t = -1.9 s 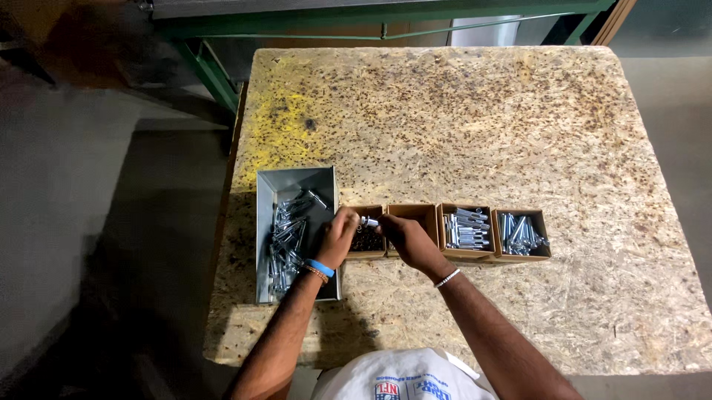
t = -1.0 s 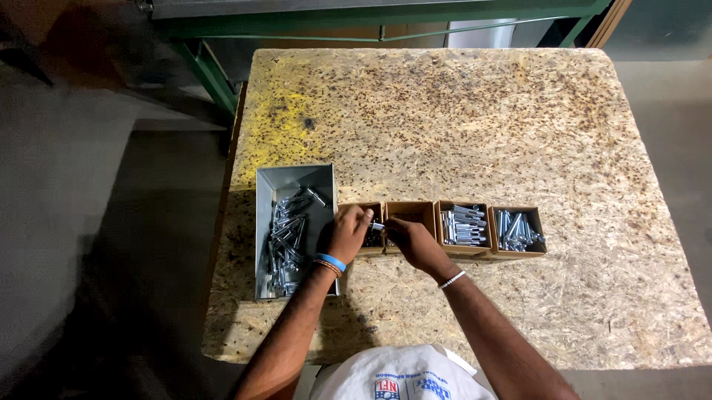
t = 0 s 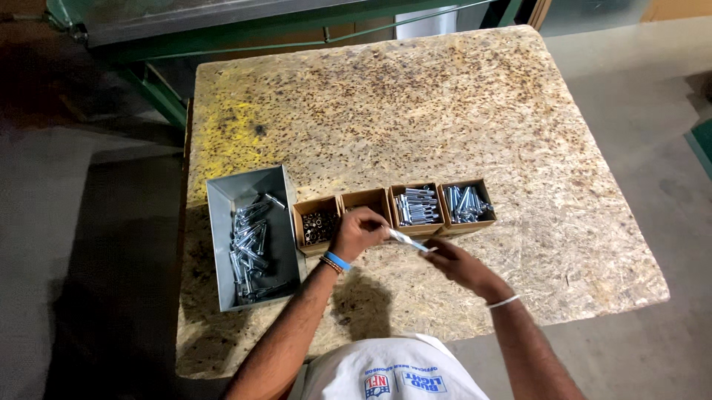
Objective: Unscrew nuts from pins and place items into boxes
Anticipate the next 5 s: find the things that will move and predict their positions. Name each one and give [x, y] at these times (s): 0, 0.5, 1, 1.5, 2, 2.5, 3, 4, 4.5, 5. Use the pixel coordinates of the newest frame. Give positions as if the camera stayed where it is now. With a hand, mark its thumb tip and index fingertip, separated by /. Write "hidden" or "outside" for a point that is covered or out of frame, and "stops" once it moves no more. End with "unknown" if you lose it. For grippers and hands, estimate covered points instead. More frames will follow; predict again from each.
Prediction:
silver threaded pin: [418, 246] [473, 212] [457, 203] hidden hidden hidden hidden hidden hidden hidden
silver metal sleeve: [398, 236] [402, 213] hidden hidden hidden hidden hidden hidden hidden hidden
silver threaded pin: [275, 201] [275, 201] [275, 201] [275, 201] [272, 206] [321, 233] [327, 215] [329, 213] [329, 212] [364, 218]
small metal nut: hidden hidden hidden hidden hidden [317, 231] [323, 215] [324, 213] hidden hidden
left hand: [388, 230]/[386, 223] [413, 225]/[399, 225] [317, 224]/[315, 240] [283, 221]/[285, 212] [272, 205]/[269, 202] [313, 229]/[315, 226] [316, 201]/[318, 230] [318, 205]/[320, 230] [314, 199]/[315, 216] [352, 216]/[348, 204]
right hand: [423, 251]/[418, 243] [467, 216]/[473, 207] [451, 209]/[452, 202] [369, 241]/[367, 230] [358, 241]/[360, 229] [323, 242]/[320, 238] [331, 221]/[324, 216] [330, 219]/[324, 213] [333, 220]/[327, 214] [371, 226]/[365, 218]

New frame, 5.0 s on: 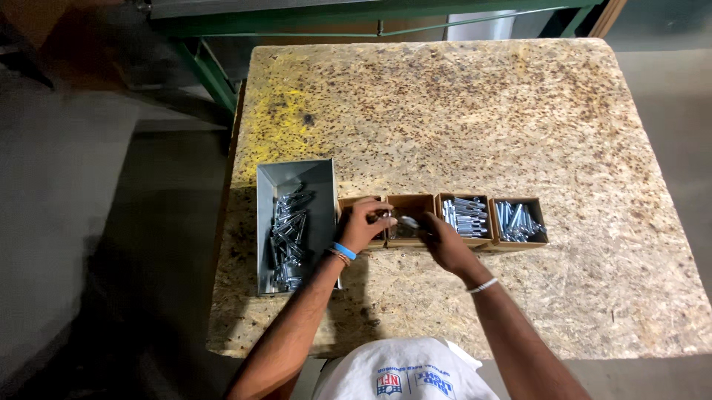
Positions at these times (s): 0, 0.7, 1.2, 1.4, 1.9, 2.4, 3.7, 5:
silver threaded pin: [411, 223] [496, 245] [513, 219] [505, 214] hidden hidden hidden hidden
silver metal sleeve: [408, 221] [435, 219] [443, 218] hidden hidden hidden hidden hidden
silver threaded pin: hidden hidden hidden hidden hidden hidden [374, 213] [447, 253]
silver metal sleeve: hidden hidden hidden hidden hidden hidden [373, 213] [435, 247]
left hand: [397, 220]/[394, 206] [436, 225]/[435, 222] [438, 231]/[433, 234] [392, 237]/[394, 242] [296, 258]/[294, 253] [319, 276]/[315, 261] [357, 207]/[366, 213] [434, 252]/[437, 239]
right hand: [416, 232]/[410, 223] [496, 255]/[497, 242] [503, 222]/[509, 212] [502, 216]/[501, 207] [454, 238]/[454, 233] [416, 258]/[416, 247] [379, 219]/[378, 216] [445, 255]/[442, 245]

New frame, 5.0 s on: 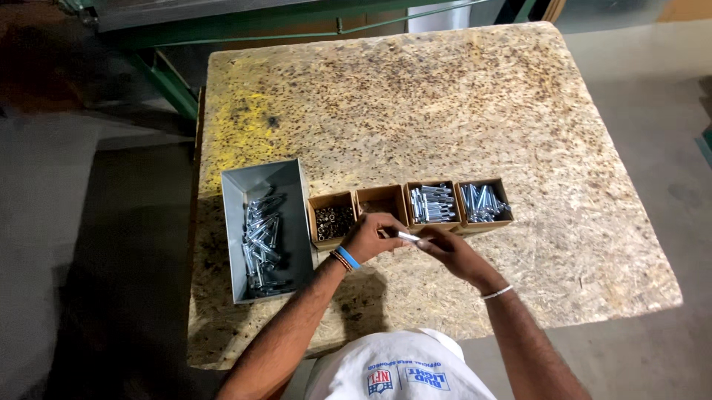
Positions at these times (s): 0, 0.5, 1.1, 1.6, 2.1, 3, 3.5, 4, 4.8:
silver threaded pin: [418, 241] [494, 218] [483, 199] hidden hidden hidden hidden hidden hidden
silver metal sleeve: [406, 237] [415, 199] hidden hidden hidden hidden hidden hidden hidden
silver threaded pin: hidden hidden hidden hidden hidden [353, 233] [364, 211] [352, 211] [408, 227]
silver metal sleeve: hidden hidden hidden hidden hidden hidden [363, 210] [351, 210] [404, 227]
left hand: [406, 242]/[407, 229] [416, 215]/[419, 206] [341, 227]/[347, 224] [277, 255]/[273, 252] [282, 256]/[285, 252] [344, 230]/[348, 228] [352, 203]/[346, 226] [345, 207]/[343, 209] [394, 221]/[391, 203]
right hand: [417, 243]/[413, 235] [485, 220]/[489, 214] [482, 207]/[480, 202] [394, 235]/[395, 228] [384, 251]/[383, 246] [356, 237]/[359, 249] [361, 216]/[359, 208] [350, 212]/[348, 210] [413, 234]/[407, 225]

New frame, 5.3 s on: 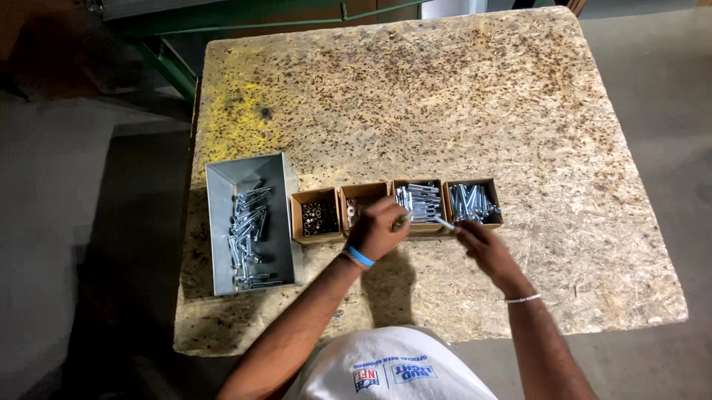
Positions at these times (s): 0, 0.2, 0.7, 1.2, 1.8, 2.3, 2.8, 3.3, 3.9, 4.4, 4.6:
silver threaded pin: [445, 223] [481, 217] [479, 196] hidden hidden hidden hidden hidden hidden hidden hidden
silver metal sleeve: [404, 219] [415, 200] [411, 208] hidden hidden hidden hidden hidden hidden hidden hidden
silver threaded pin: hidden hidden hidden hidden hidden [262, 250] [337, 238] [331, 229] [332, 208] stops
small metal nut: hidden hidden hidden hidden hidden hidden [327, 232] [329, 227] [321, 205] stops
left hand: [407, 221]/[406, 217] [420, 217]/[421, 220] [426, 226]/[413, 229] [265, 257]/[268, 249] [270, 273]/[277, 264] [266, 255]/[265, 251] [317, 252]/[320, 252] [327, 227]/[327, 233] [317, 201]/[313, 221] [323, 202]/[324, 212] [314, 191]/[308, 220]
right hand: [454, 229]/[456, 222] [472, 215]/[481, 210] [476, 204]/[482, 201] [430, 207]/[431, 201] [379, 235]/[377, 226] [361, 245]/[365, 239] [347, 244]/[342, 243] [328, 226]/[334, 241] [327, 203]/[326, 208] stops

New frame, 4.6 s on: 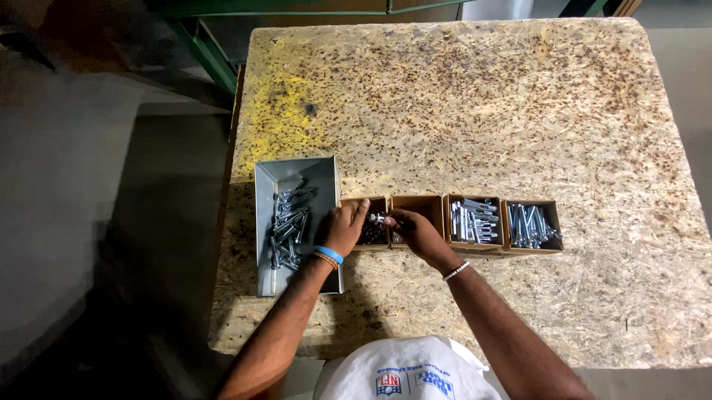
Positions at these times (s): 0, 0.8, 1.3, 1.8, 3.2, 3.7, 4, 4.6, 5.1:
silver threaded pin: [385, 220] [385, 223] [391, 223] [445, 253] [546, 231] hidden hidden hidden hidden
silver threaded pin: hidden hidden hidden hidden hidden hidden hidden [368, 242] [382, 224]
left hand: [366, 200]/[355, 227] [372, 208]/[369, 227] [386, 211]/[387, 216] [444, 254]/[447, 240] [311, 230]/[306, 231] [297, 230]/[293, 225] [295, 231]/[290, 220] [361, 238]/[364, 234] [373, 222]/[371, 230]
right hand: [381, 219]/[379, 218] [385, 224]/[385, 222] [389, 221]/[388, 217] [451, 256]/[439, 259] [536, 227]/[541, 223] [457, 230]/[460, 221] [401, 249]/[406, 232] [374, 244]/[371, 253] [376, 229]/[375, 230]

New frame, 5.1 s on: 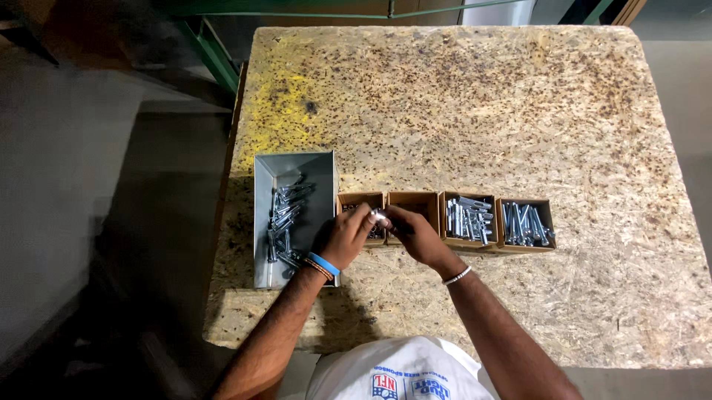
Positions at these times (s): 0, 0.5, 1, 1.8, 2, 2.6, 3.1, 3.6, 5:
silver threaded pin: [382, 218] [377, 215] [379, 217] [500, 253] [540, 242] [535, 222] hidden hidden hidden
silver metal sleeve: [380, 217] [376, 215] [378, 217] [440, 219] [458, 211] hidden hidden hidden hidden
silver pin with sleeve and nut: hidden hidden hidden hidden hidden hidden hidden [350, 236] [377, 217]
left hand: [373, 216]/[371, 224] [368, 208]/[372, 211] [385, 219]/[375, 211] [438, 228]/[436, 224] [464, 226]/[463, 231] [351, 220]/[351, 233] [290, 223]/[285, 215] [353, 232]/[347, 224] [363, 216]/[366, 214]
right hand: [376, 221]/[375, 223] [376, 219]/[373, 217] [381, 222]/[374, 213] [505, 261]/[502, 255] [534, 247]/[535, 242] [539, 218]/[538, 214] [480, 233]/[487, 214] [383, 262]/[384, 231] [377, 221]/[373, 215]

